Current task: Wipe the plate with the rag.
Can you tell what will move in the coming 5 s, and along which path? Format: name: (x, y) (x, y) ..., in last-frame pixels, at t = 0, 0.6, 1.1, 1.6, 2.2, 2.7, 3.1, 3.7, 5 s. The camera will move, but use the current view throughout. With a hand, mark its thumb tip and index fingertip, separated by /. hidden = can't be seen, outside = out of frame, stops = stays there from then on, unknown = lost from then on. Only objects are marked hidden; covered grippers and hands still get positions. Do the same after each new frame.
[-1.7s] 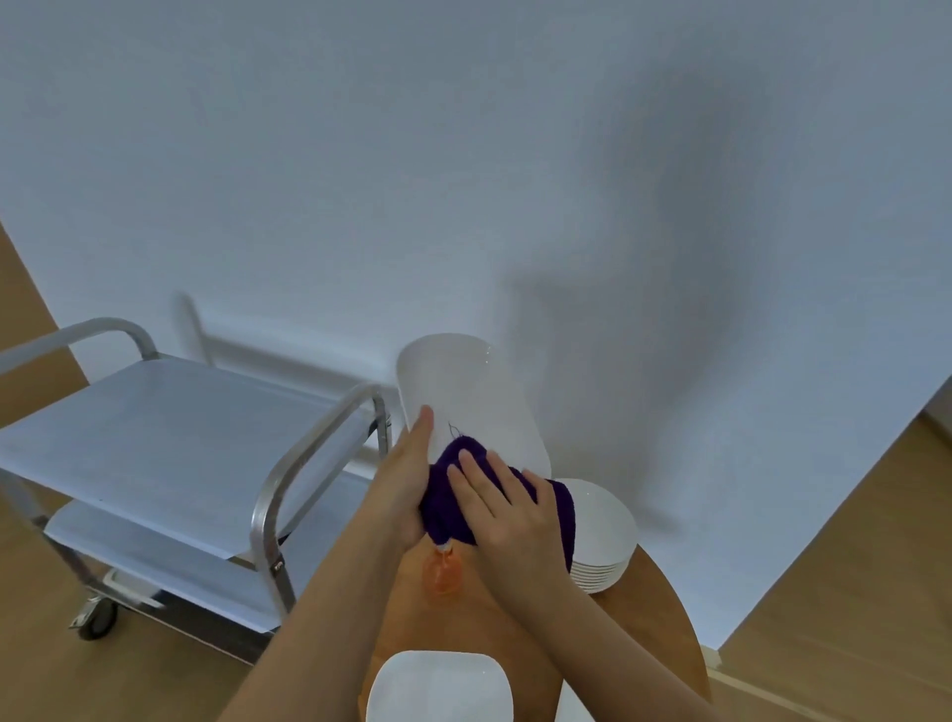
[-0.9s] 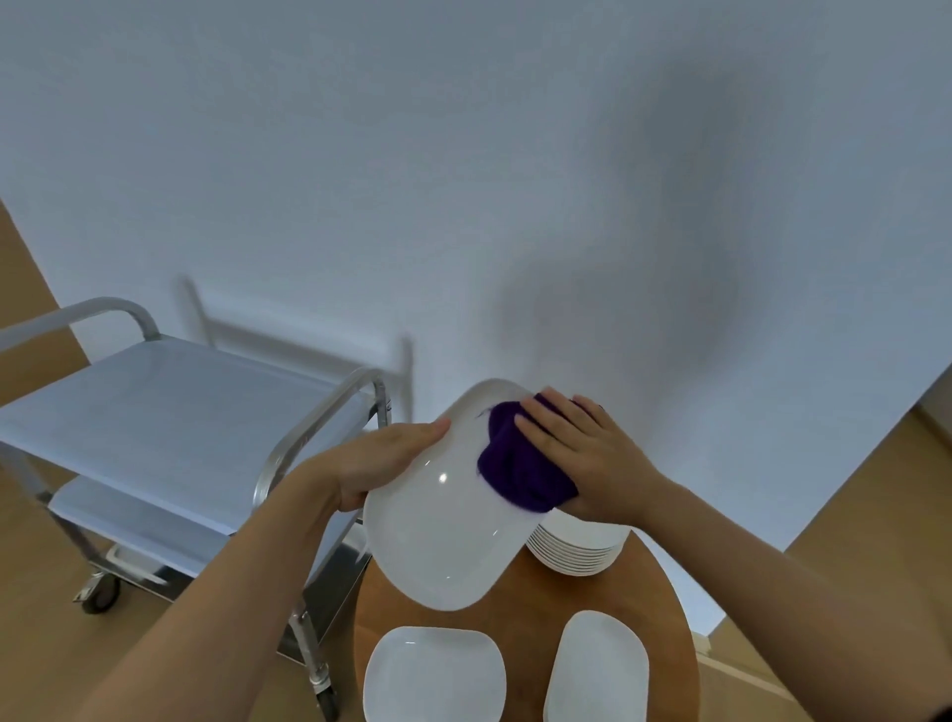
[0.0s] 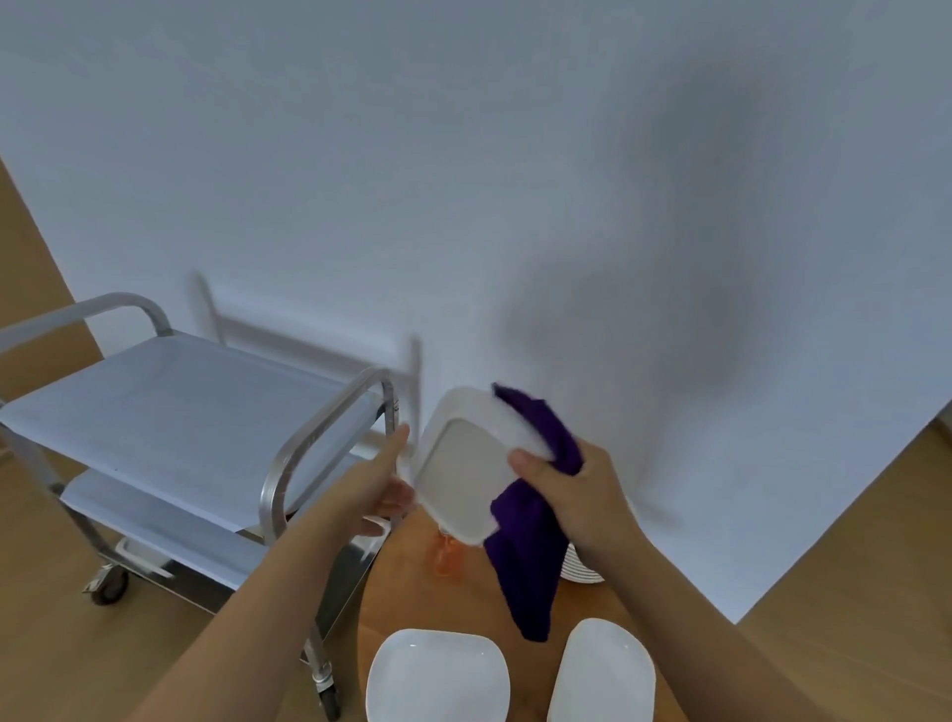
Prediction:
purple rag: (530, 529) (592, 464) (481, 490) (550, 481) (570, 496) (510, 474) (551, 476) (637, 612) outside
white oblong plate: (479, 464) (506, 451) (514, 461) (490, 448) (489, 451) (511, 421) (528, 476) (616, 498) (615, 689)
left hand: (410, 423)/(420, 490) (435, 410)/(475, 415) (439, 387)/(486, 414) (409, 384)/(439, 400) (452, 375)/(491, 391) (488, 384)/(533, 420) (499, 420)/(538, 441) (623, 539)/(609, 540) (563, 703)/(562, 710)
right hand: (505, 453)/(512, 432) (604, 368)/(594, 368) (449, 431)/(449, 394) (565, 394)/(556, 389) (536, 420)/(537, 415) (510, 448)/(535, 410) (566, 376)/(555, 368) (673, 518)/(634, 541) (700, 703)/(703, 709)

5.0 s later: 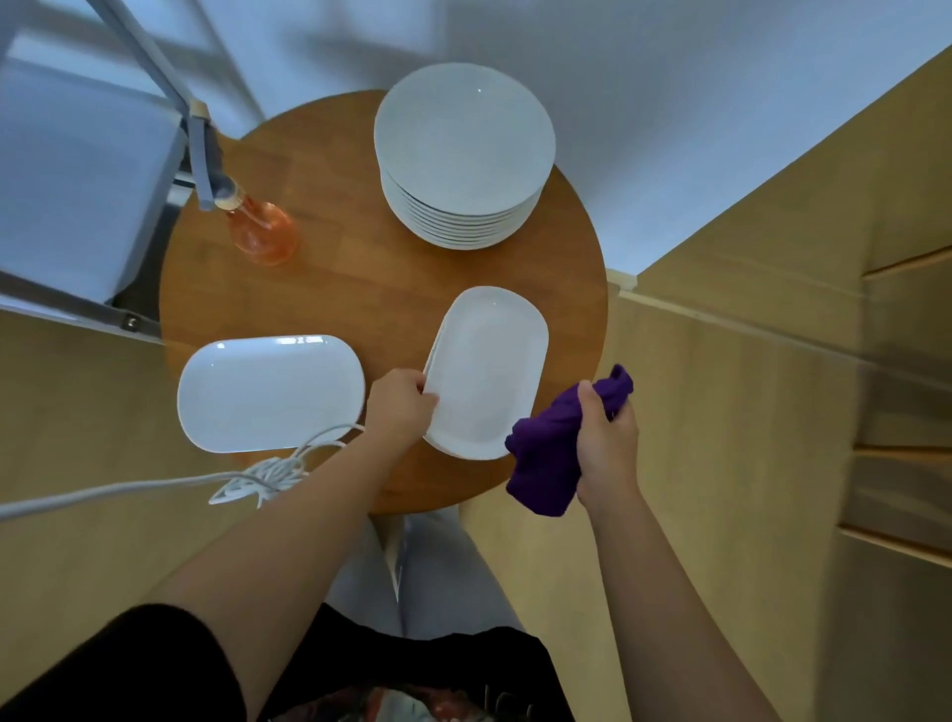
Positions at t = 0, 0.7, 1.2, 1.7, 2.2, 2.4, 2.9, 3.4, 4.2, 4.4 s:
purple rag: (553, 447) (505, 437) (372, 431) (312, 437) (313, 448) (310, 451) (317, 448) (283, 348) outside hidden
white oblong plate: (485, 372) (471, 371) (455, 378) stops
white oblong plate: (271, 393) (271, 393) (271, 393) (271, 393) (271, 393) (271, 393) (269, 374) (203, 289) outside hidden
left hand: (428, 388)/(428, 393) (408, 377)/(407, 391) (214, 381)/(216, 395) (193, 412)/(192, 419) (206, 411)/(194, 423) (201, 411)/(196, 423) (189, 370)/(194, 369) (61, 282)/(136, 288) outside unknown
right hand: (580, 381)/(584, 383) (517, 372)/(529, 366) (366, 361)/(388, 353) (300, 369)/(335, 356) (304, 378)/(341, 368) (304, 385)/(338, 373) (311, 381)/(347, 368) (252, 271)/(331, 243) unknown

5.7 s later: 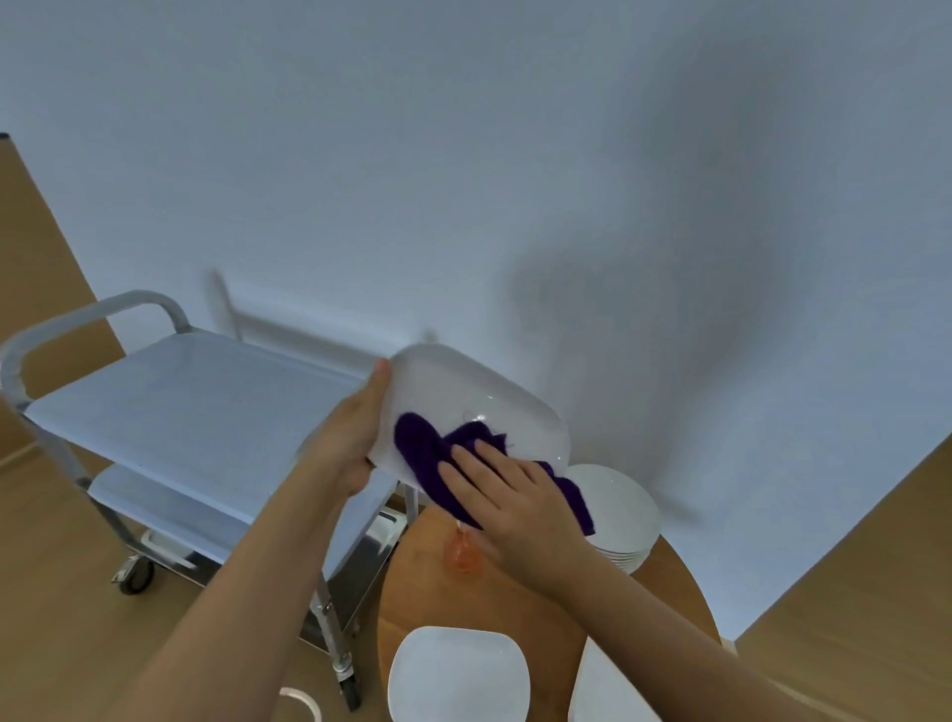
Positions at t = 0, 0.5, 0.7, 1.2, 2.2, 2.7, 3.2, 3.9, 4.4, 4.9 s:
purple rag: (469, 469) (484, 429) (482, 463) (495, 489) (545, 549) (477, 456) (560, 501) (568, 482) (511, 513) (552, 479)
white oblong plate: (470, 429) (496, 414) (501, 422) (461, 524) (480, 463) (491, 534) (488, 493) (500, 498) (496, 427) (518, 521)
left hand: (385, 352)/(414, 390) (456, 403)/(462, 398) (442, 405)/(464, 424) (447, 448)/(460, 476) (437, 480)/(435, 443) (487, 502)/(502, 479) (454, 486)/(458, 444) (478, 415)/(497, 440) (463, 392)/(488, 411) (506, 450)/(528, 476)
right hand: (462, 519)/(447, 467) (460, 497)/(466, 446) (474, 511)/(469, 469) (536, 523)/(503, 469) (531, 463)/(539, 456) (450, 434)/(457, 413) (555, 427)/(552, 440) (533, 445)/(552, 412) (510, 476)/(542, 437) (552, 414)/(553, 393)

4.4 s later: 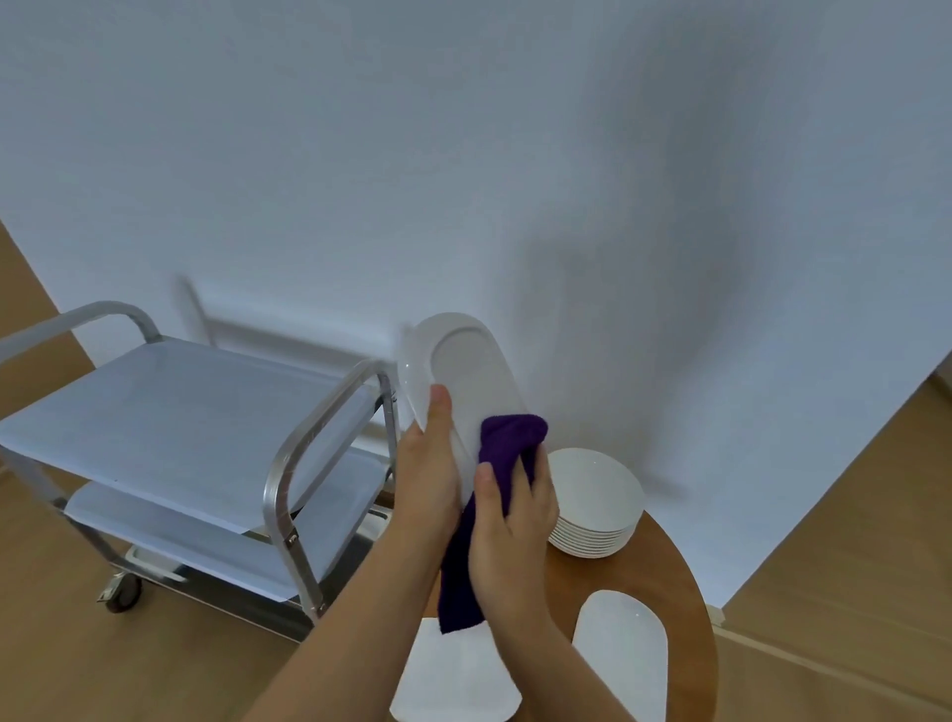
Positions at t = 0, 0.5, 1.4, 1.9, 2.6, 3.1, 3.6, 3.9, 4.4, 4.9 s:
purple rag: (488, 499) (529, 463) (533, 551) (596, 496) (488, 492) (572, 495) (498, 519) (568, 498) (508, 532) (691, 655)
white oblong plate: (467, 414) (492, 505) (440, 450) (466, 491) (461, 427) (510, 448) (481, 467) (526, 503) (543, 517) (593, 617)
left hand: (434, 382)/(462, 400) (478, 436)/(503, 461) (402, 392)/(433, 406) (400, 436)/(433, 434) (409, 410)/(444, 407) (440, 468)/(461, 479) (421, 438)/(448, 447) (455, 463)/(492, 467) (457, 480)/(496, 484) (539, 583)/(555, 595)
right hand: (485, 462)/(516, 422) (525, 399)/(526, 378) (500, 474)/(485, 463) (537, 468)/(527, 445) (489, 448)/(508, 421) (547, 430)/(566, 419) (481, 518)/(497, 488) (563, 423)/(581, 422) (501, 536)/(508, 533) (685, 583)/(694, 582)

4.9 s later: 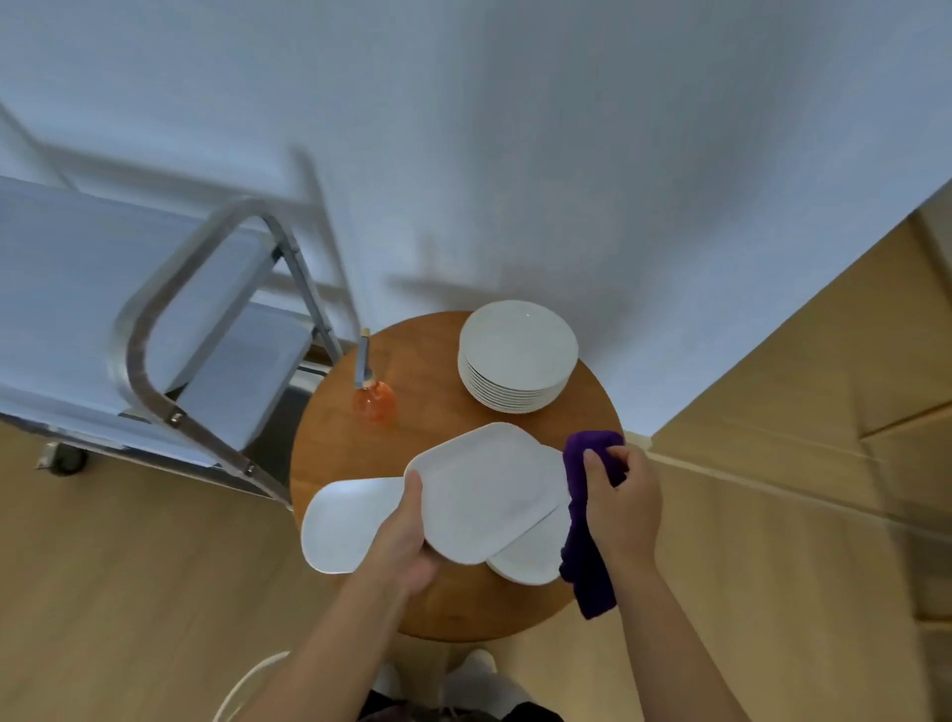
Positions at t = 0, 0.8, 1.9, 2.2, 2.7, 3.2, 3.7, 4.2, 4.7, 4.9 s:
purple rag: (586, 518) (595, 528) (435, 525) (403, 524) (396, 536) (423, 516) (484, 357) (275, 287) (371, 264) (392, 256)
white oblong plate: (485, 491) (532, 503) (502, 498) stops
white oblong plate: (357, 523) (357, 523) (357, 523) (368, 523) (361, 512) (370, 487) (414, 363) (395, 321) (240, 261) (266, 249)
left hand: (432, 459)/(455, 466) (506, 540)/(503, 559) (310, 527)/(302, 535) (309, 535)/(294, 541) (311, 510)/(304, 514) (315, 467)/(328, 475) (311, 320)/(351, 335) (237, 247)/(311, 263) (25, 165)/(131, 188) (60, 140)/(163, 185)
right hand: (592, 450)/(602, 448) (587, 478)/(597, 470) (426, 473)/(435, 464) (400, 473)/(410, 463) (398, 485)/(407, 478) (433, 449)/(441, 447) (445, 345)/(505, 291) (256, 297)/(279, 197) (383, 330)/(391, 257) (378, 307)/(416, 205)

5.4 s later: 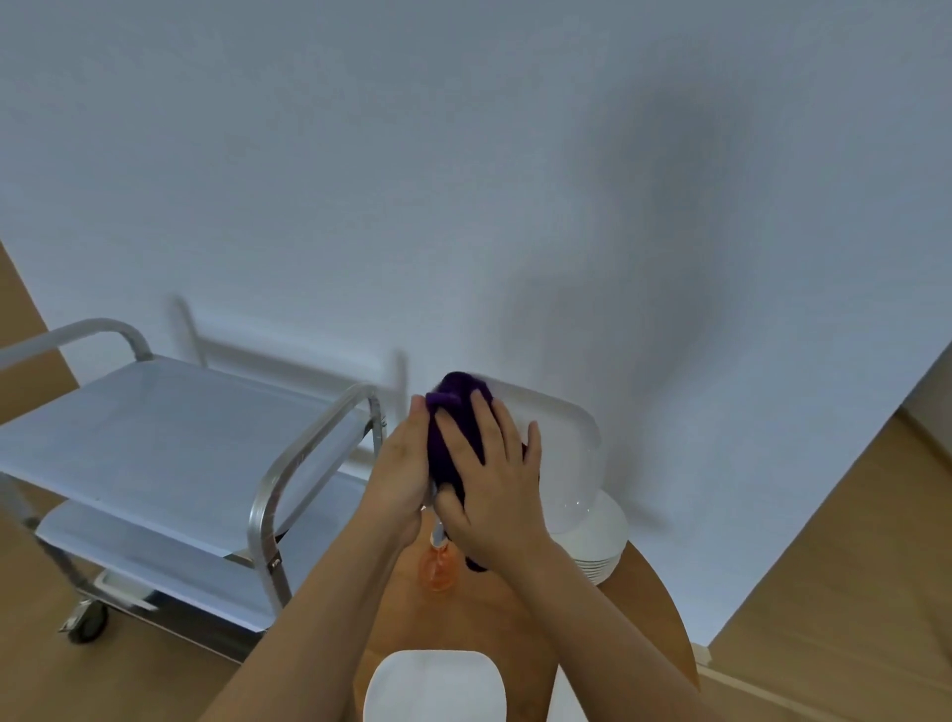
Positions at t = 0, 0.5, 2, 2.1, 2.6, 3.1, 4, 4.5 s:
purple rag: (458, 439) (551, 433) (553, 442) (550, 427) (459, 481) (463, 430) (503, 455) (579, 463)
white oblong plate: (518, 451) (488, 425) (480, 397) (478, 408) (445, 458) (448, 516) (451, 402) (479, 464)
left hand: (414, 389)/(453, 404) (371, 386)/(408, 392) (409, 398)/(392, 388) (417, 378)/(380, 381) (444, 437)/(439, 434) (461, 496)/(481, 443) (428, 407)/(421, 348) (400, 376)/(420, 394)
right hand: (446, 479)/(438, 415) (535, 419)/(599, 380) (527, 446)/(591, 387) (531, 443)/(569, 374) (451, 525)/(451, 465) (448, 409)/(472, 349) (506, 380)/(495, 397) (513, 416)/(516, 414)

